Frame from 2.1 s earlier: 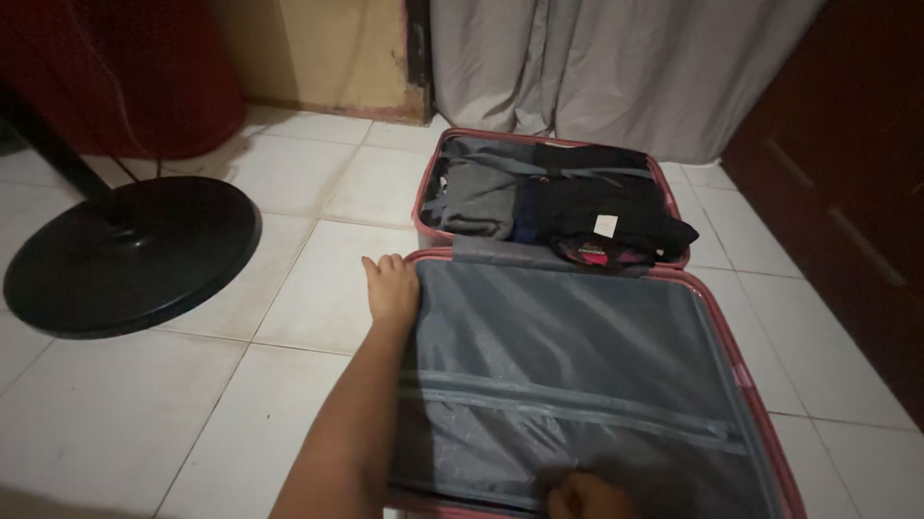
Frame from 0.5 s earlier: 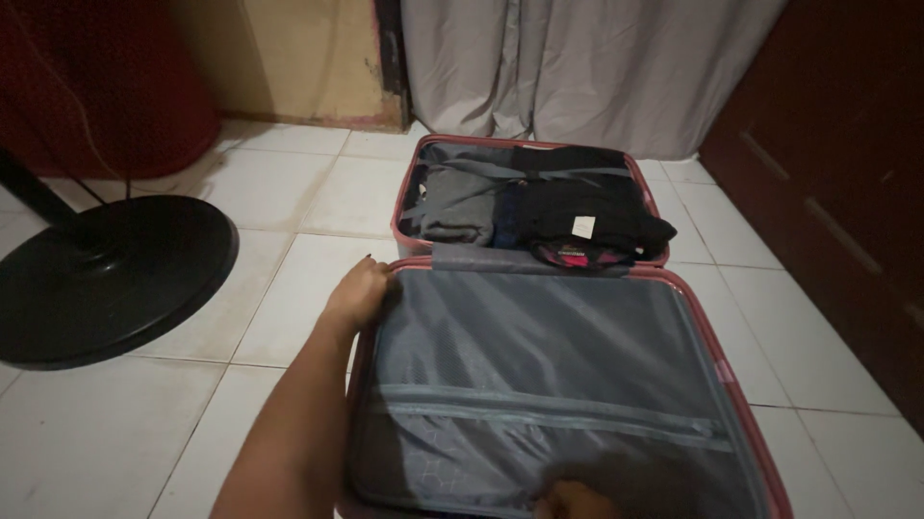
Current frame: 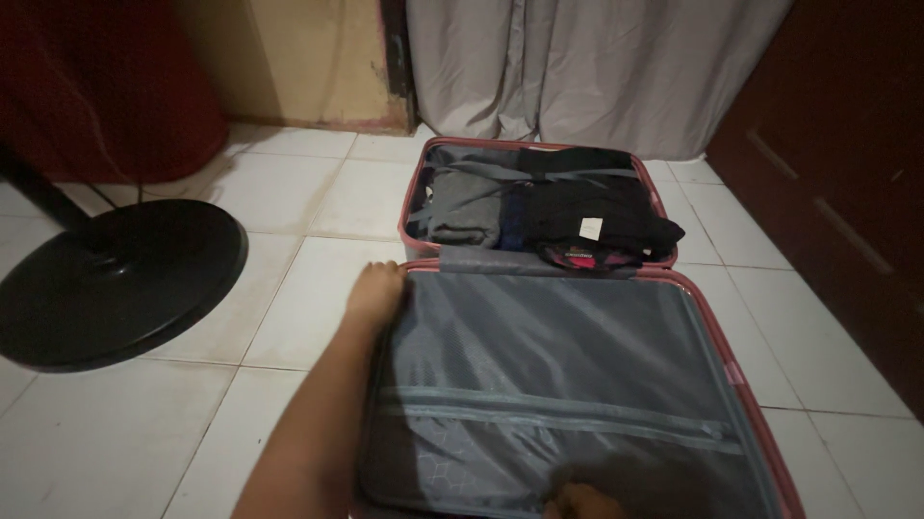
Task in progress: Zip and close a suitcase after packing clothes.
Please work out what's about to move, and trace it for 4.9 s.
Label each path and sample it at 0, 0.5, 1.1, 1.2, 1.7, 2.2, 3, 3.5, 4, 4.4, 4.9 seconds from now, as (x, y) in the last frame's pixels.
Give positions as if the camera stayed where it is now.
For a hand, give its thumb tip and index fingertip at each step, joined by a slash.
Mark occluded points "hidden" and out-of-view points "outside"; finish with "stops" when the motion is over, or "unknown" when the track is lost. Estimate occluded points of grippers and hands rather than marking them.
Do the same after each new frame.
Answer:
silver and pink hard-shell suitcase: (552, 306) (552, 307) (556, 313) (558, 317) (563, 326) (557, 333) (563, 323) (558, 327) (560, 327) (558, 328) (554, 322)
left hand: (394, 285)/(395, 282) (381, 319)/(390, 305) (370, 385)/(371, 376) (364, 399)/(367, 387) (370, 470)/(373, 451) (372, 474)/(372, 460) (392, 455)/(391, 458) (392, 470)/(391, 471) (384, 462)/(380, 446) (363, 442)/(366, 425) (389, 439)/(381, 427)

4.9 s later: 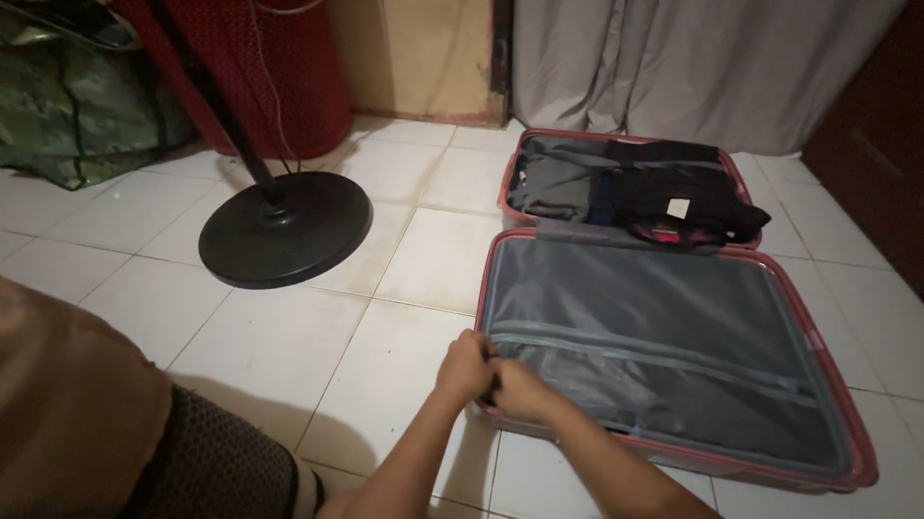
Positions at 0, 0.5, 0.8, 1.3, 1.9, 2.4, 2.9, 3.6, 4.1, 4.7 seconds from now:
silver and pink hard-shell suitcase: (638, 283) (642, 282) (637, 280) (636, 279) (638, 279) (629, 282) (624, 281) (624, 286) (602, 277) (582, 272)
left hand: (494, 363)/(487, 353) (485, 383)/(488, 366) (486, 378)/(488, 369) (487, 383)/(489, 369) (486, 404)/(487, 373) (530, 397)/(531, 378) (617, 456)/(611, 427) (581, 434)/(580, 422) (490, 390)/(496, 379) (529, 401)/(464, 386)
right hand: (487, 391)/(484, 381) (491, 396)/(490, 387) (489, 408)/(491, 393) (492, 399)/(488, 392) (592, 428)/(595, 428) (661, 438)/(659, 434) (676, 431)/(686, 433) (660, 459)/(672, 453) (553, 433)/(567, 433) (585, 300)/(590, 303)

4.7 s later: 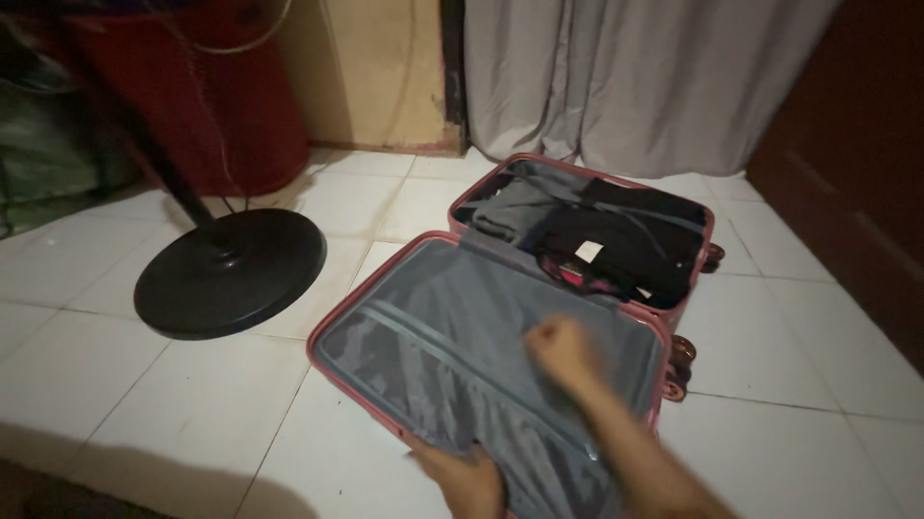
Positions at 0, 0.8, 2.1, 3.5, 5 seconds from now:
silver and pink hard-shell suitcase: (531, 303) (539, 284) (538, 341) stops
left hand: (473, 448)/(401, 435) (401, 368)/(357, 328) (621, 348)/(555, 314) (630, 331)/(612, 306) (652, 345)/(628, 316)
right hand: (529, 335)/(536, 338) (616, 320)/(636, 318) (722, 410)/(759, 389) (723, 322)/(724, 316) (663, 362)/(683, 319)

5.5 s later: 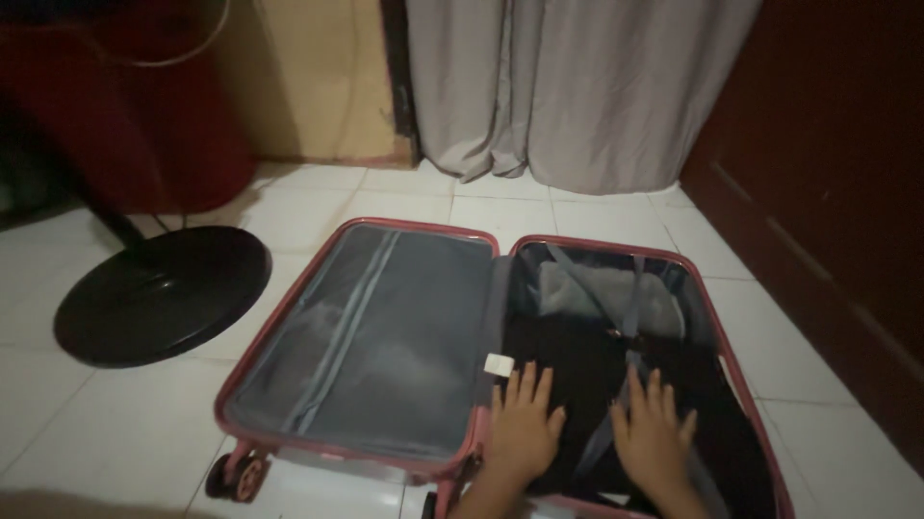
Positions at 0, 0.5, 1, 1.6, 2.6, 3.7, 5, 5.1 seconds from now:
left hand: (562, 410)/(544, 367) (506, 483)/(485, 410) (463, 465)/(472, 418) (401, 418)/(389, 398) (464, 432)/(443, 392) (490, 407)/(468, 384) (478, 403)/(469, 389) (478, 403)/(469, 389)
right hand: (612, 407)/(636, 368) outside/(572, 461) (604, 511)/(596, 497) (593, 391)/(612, 360) (555, 414)/(583, 370) (544, 408)/(561, 364) stops

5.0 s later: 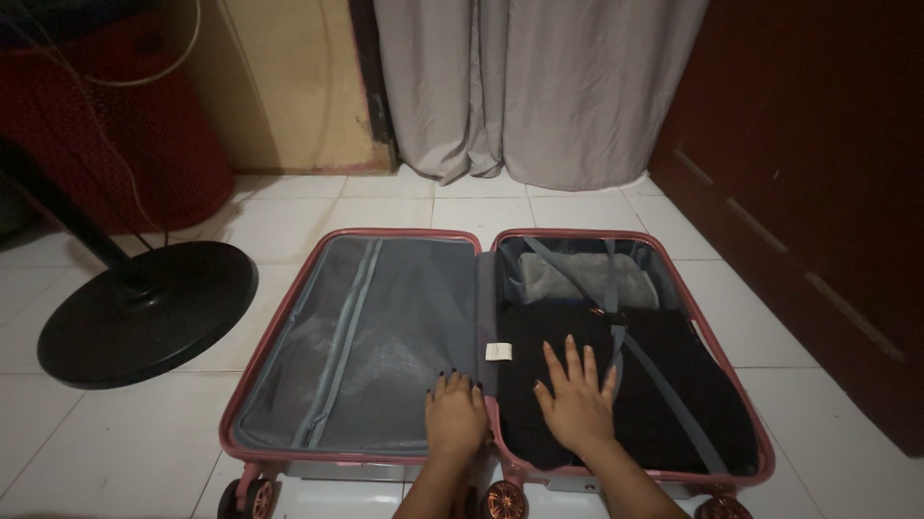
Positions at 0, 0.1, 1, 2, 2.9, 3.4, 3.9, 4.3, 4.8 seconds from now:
silver and pink hard-shell suitcase: (491, 353) (491, 353) (491, 356) (489, 357) (487, 342) (526, 330) (558, 312) (572, 313) (589, 328)
left hand: (474, 388)/(464, 376) (474, 388)/(464, 376) (250, 411)/(235, 415) (239, 399)/(246, 382) (266, 287)/(264, 250) (445, 248)/(441, 209) (670, 283)/(658, 231) (824, 347)/(800, 310) unknown
right hand: (538, 384)/(548, 344) (538, 386)/(549, 344) (537, 387)/(549, 345) (538, 389)/(549, 347) (534, 389)/(542, 344) (536, 388)/(545, 344) (565, 407)/(571, 374) (724, 378)/(729, 347) (753, 374)/(725, 379)

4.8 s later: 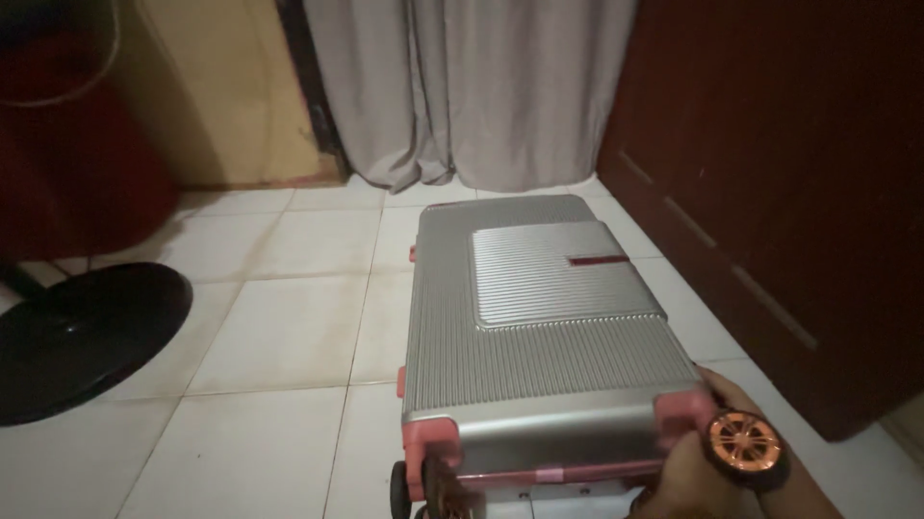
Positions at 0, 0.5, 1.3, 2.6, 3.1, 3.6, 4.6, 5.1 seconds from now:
silver and pink hard-shell suitcase: (546, 332) (547, 336) (553, 330) (485, 313) (474, 313) (457, 314) (466, 317) (488, 312)
right hand: (696, 363)/(673, 371) (675, 373)/(658, 391) (728, 407)/(706, 421) (633, 294)/(624, 305) (444, 320)/(456, 283) (440, 319)/(448, 282) (430, 318)/(443, 284) (622, 269)/(627, 269)

